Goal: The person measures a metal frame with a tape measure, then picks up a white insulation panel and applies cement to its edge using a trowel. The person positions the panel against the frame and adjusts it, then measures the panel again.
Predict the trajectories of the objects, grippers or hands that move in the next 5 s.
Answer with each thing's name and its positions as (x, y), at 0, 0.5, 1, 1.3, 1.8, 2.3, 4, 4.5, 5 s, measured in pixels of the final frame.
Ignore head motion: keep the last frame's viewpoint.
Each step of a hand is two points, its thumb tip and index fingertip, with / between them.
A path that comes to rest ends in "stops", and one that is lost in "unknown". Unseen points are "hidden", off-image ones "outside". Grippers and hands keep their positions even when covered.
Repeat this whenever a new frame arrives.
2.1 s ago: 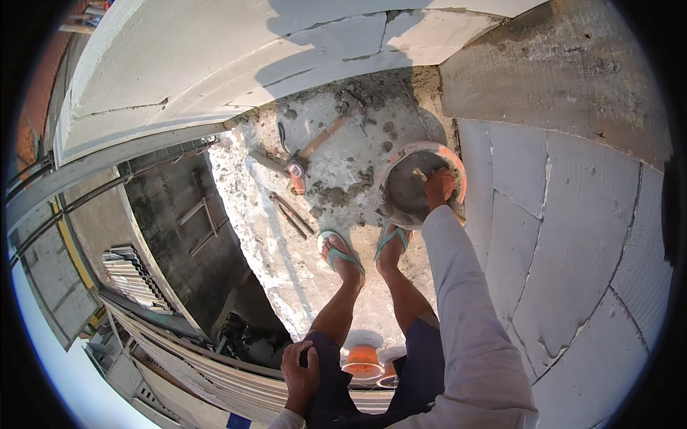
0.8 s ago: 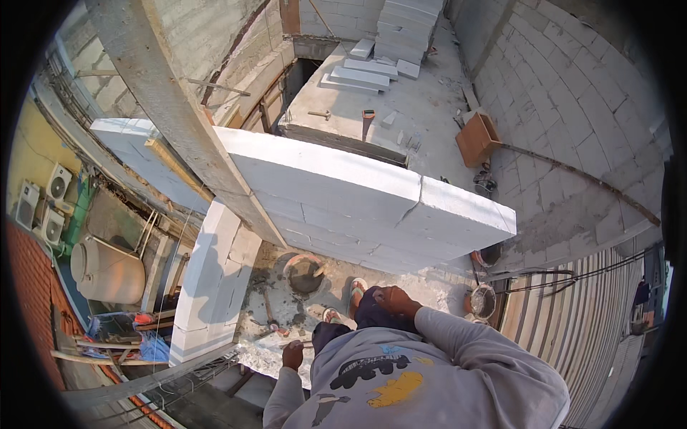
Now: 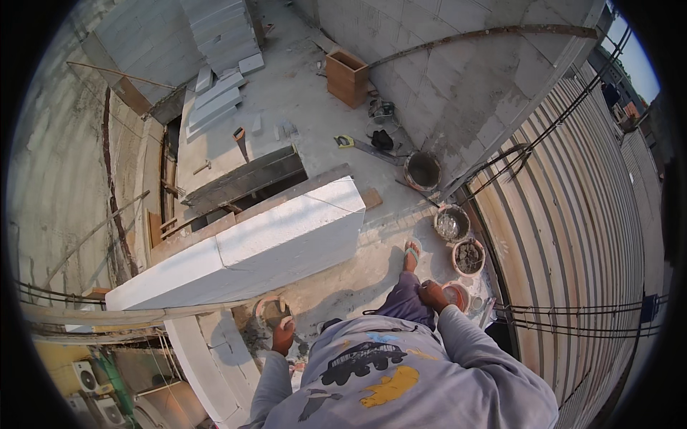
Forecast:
white lightweight block panel: (215, 108) (215, 108) (215, 108) (215, 108) (215, 108) (215, 108) (232, 68) (217, 62) (217, 73)
left hand: (292, 323)/(292, 320) (382, 317)/(381, 319) (375, 229)/(373, 234) (332, 182)/(328, 187) (339, 129)/(337, 135) (323, 86)/(327, 91) (286, 59)/(288, 64) (288, 54)/(288, 58) (278, 50)/(281, 54)
right hand: (417, 289)/(422, 290) (453, 186)/(453, 191) (394, 97)/(391, 102) (374, 70)/(372, 74) (328, 51)/(328, 54) (265, 60)/(266, 63) (246, 61)/(255, 64) (220, 62)/(215, 58) (219, 62)/(206, 69)

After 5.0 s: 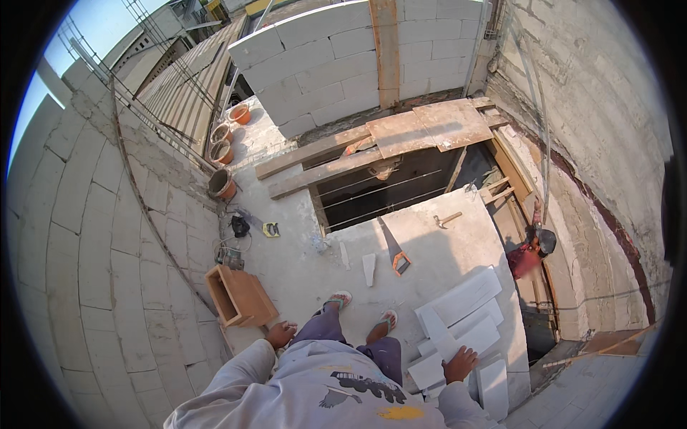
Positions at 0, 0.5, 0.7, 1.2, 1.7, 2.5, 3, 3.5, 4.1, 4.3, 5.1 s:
white lightweight block panel: (440, 335) (442, 319) (434, 322) (366, 325) (307, 270) (265, 182) (252, 147) (232, 123) (218, 105) (215, 102) (259, 71)
left hand: (295, 329)/(296, 327) (290, 367)/(289, 361) (282, 356)/(284, 354) (207, 307)/(211, 307) (175, 253)/(179, 253) (188, 179)/(192, 182) (190, 138)/(193, 140) (205, 121)/(208, 123) (247, 68)/(251, 69) (260, 59)/(265, 60) (266, 59)/(269, 62)
right hand: (445, 365)/(468, 344) (448, 351)/(467, 331) (436, 346)/(454, 326) (355, 336)/(380, 321) (294, 280)/(312, 270) (246, 187)/(265, 175) (235, 148)/(250, 140) (222, 135)/(234, 131) (211, 121)/(216, 124) (210, 118)/(214, 123) (251, 84)/(257, 87)

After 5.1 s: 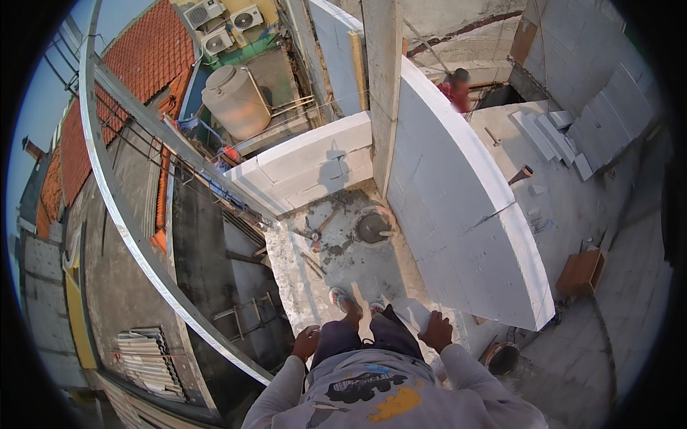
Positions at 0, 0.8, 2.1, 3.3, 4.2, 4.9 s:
white lightweight block panel: (414, 316) (337, 260) (334, 256) (322, 281) (312, 300) (319, 291)
metal cement trowel: (385, 233) (385, 233) (385, 233) (384, 238) (365, 278) (368, 263)
left hand: (319, 332)/(319, 328) (344, 271)/(324, 266) (340, 269)/(313, 260) (314, 314)/(293, 302) (288, 331)/(275, 315) (295, 324)/(282, 307)
right hand: (419, 336)/(434, 317) (345, 276)/(357, 266) (353, 283)/(358, 274) (394, 252)/(399, 252) (376, 293)/(374, 285) (383, 271)/(384, 275)

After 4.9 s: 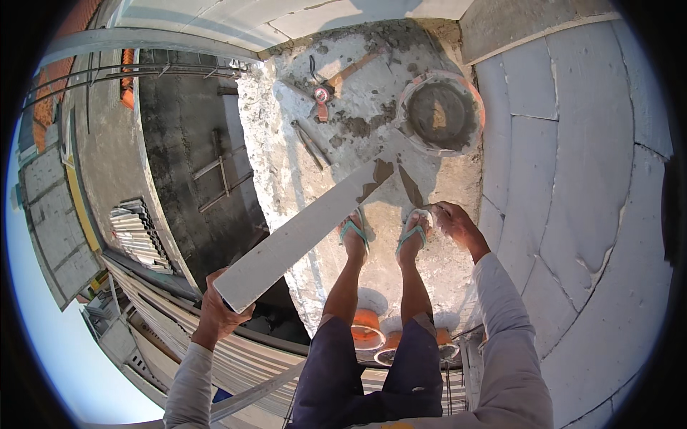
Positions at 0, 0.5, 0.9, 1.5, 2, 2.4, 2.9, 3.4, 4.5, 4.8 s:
white lightweight block panel: (304, 234) (306, 243) (306, 247) (314, 243) (314, 241) (313, 243) (314, 245) (309, 252) (307, 247) (311, 241)
metal cement trowel: (412, 190) (379, 198) (362, 256) (434, 131) (430, 162) (411, 193) (392, 170) (356, 217) (373, 291) (447, 128)
left hand: (252, 307)/(230, 272) (269, 312)/(242, 278) (274, 311)/(247, 278) (278, 320)/(253, 288) (276, 320)/(251, 287) (273, 324)/(253, 291) (283, 324)/(256, 294) (290, 319)/(258, 287) stops
right hand: (433, 210)/(431, 213) (406, 198)/(408, 206) (396, 273)/(403, 268) (447, 143)/(451, 137) (443, 193)/(445, 184) (417, 224)/(421, 211) (409, 202)/(410, 188) (394, 249)/(393, 231) (402, 312)/(406, 298) (459, 154)/(466, 149)

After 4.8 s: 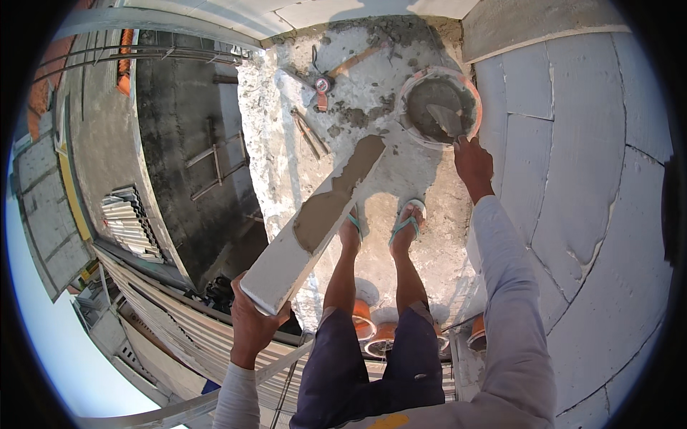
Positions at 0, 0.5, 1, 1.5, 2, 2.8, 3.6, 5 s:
white lightweight block panel: (311, 225) (309, 228) (305, 240) (310, 242) (304, 238) (303, 233) (297, 233) (319, 214)
metal cement trowel: (448, 122) (428, 150) (375, 235) (313, 302) (376, 195) (386, 190) (366, 191) (458, 154)
left hand: (289, 304)/(254, 272) (294, 303)/(257, 271) (300, 299)/(263, 268) (310, 293)/(273, 262) (301, 295)/(266, 263) (295, 294)/(258, 264) (290, 292)/(255, 264) (309, 283)/(267, 255)
right hand: (457, 147)/(464, 144) (451, 178)/(452, 171) (399, 274)/(404, 258) (358, 324)/(361, 308) (397, 232)/(404, 212) (401, 231)/(408, 215) (385, 234)/(389, 214) (457, 165)/(466, 160)

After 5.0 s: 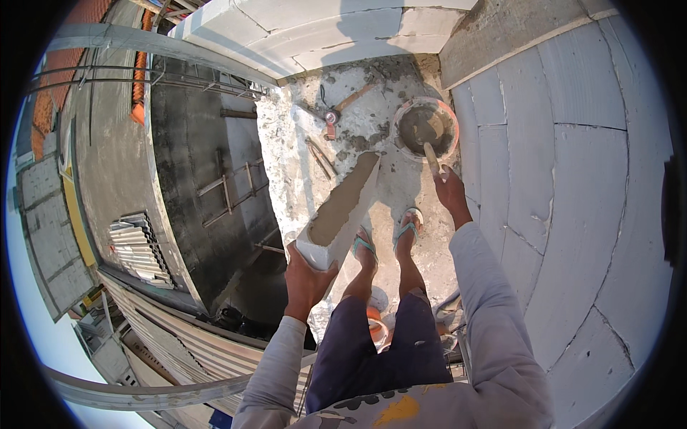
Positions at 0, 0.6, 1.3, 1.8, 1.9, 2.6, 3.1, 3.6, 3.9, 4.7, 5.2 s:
white lightweight block panel: (339, 210) (316, 304) (285, 361) hidden hidden hidden outside outside outside outside outside
left hand: (335, 263)/(302, 245) (292, 369)/(260, 344) (277, 402)/(296, 360) (347, 129)/(518, 89) outside (249, 213)/(262, 211) (243, 128)/(259, 132) (256, 177)/(268, 176) (288, 214)/(298, 210) (279, 235)/(291, 228) (285, 235)/(292, 227)
right hand: (435, 170)/(443, 166) (374, 274)/(357, 266) outside/(504, 265) unknown

